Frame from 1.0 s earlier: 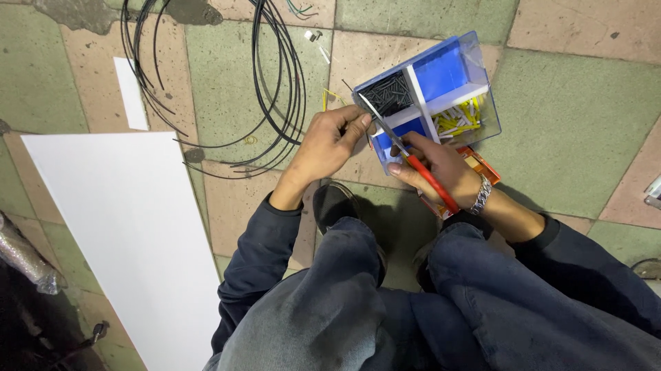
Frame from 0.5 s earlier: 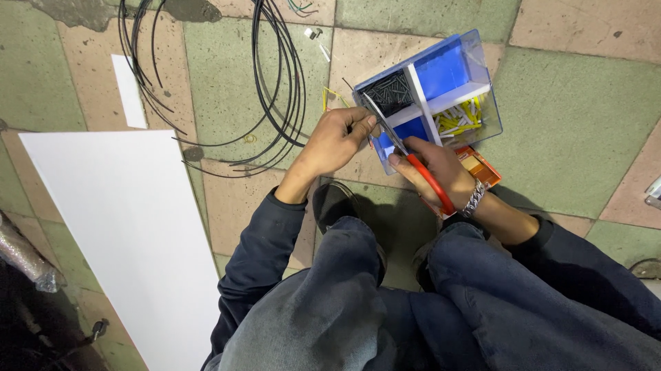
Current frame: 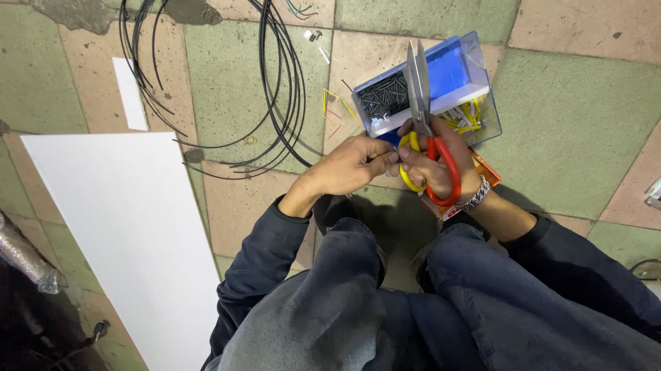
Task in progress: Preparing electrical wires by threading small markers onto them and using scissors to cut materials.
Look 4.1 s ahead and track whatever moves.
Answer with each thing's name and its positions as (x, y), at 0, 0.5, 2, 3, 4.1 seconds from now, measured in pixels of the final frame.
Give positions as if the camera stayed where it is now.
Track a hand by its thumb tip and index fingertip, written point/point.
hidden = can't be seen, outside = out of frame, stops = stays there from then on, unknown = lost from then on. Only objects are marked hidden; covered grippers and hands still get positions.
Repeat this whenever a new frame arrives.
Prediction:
scissors with red and yellow handles: (423, 129) (426, 129) (441, 121) (405, 149) (415, 138)
bunch of thin black tubing: (265, 88) (257, 89) (262, 88) (249, 90) (248, 88)
left hand: (390, 158)/(387, 174) (360, 119)/(368, 133) (388, 154)/(388, 170) (368, 120)/(369, 135) (362, 112)/(363, 133)
right hand: (404, 149)/(406, 132) (416, 143)/(409, 133) (416, 141)/(418, 123) (397, 159)/(401, 154) (406, 151)/(408, 147)

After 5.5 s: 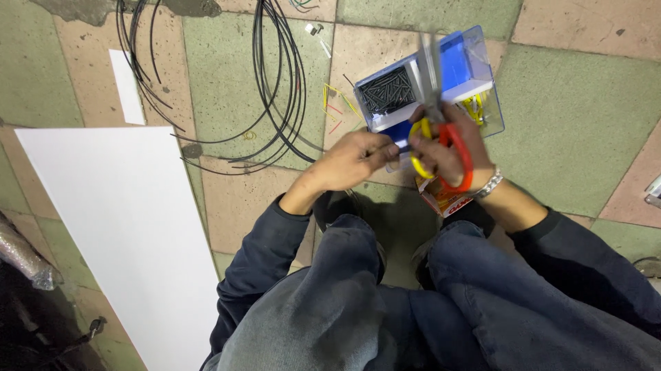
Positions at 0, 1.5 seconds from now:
scissors with red and yellow handles: (436, 117) (418, 132)
bunch of thin black tubing: (260, 85) (241, 86)
right hand: (417, 137)/(417, 116) (405, 144)/(403, 137)

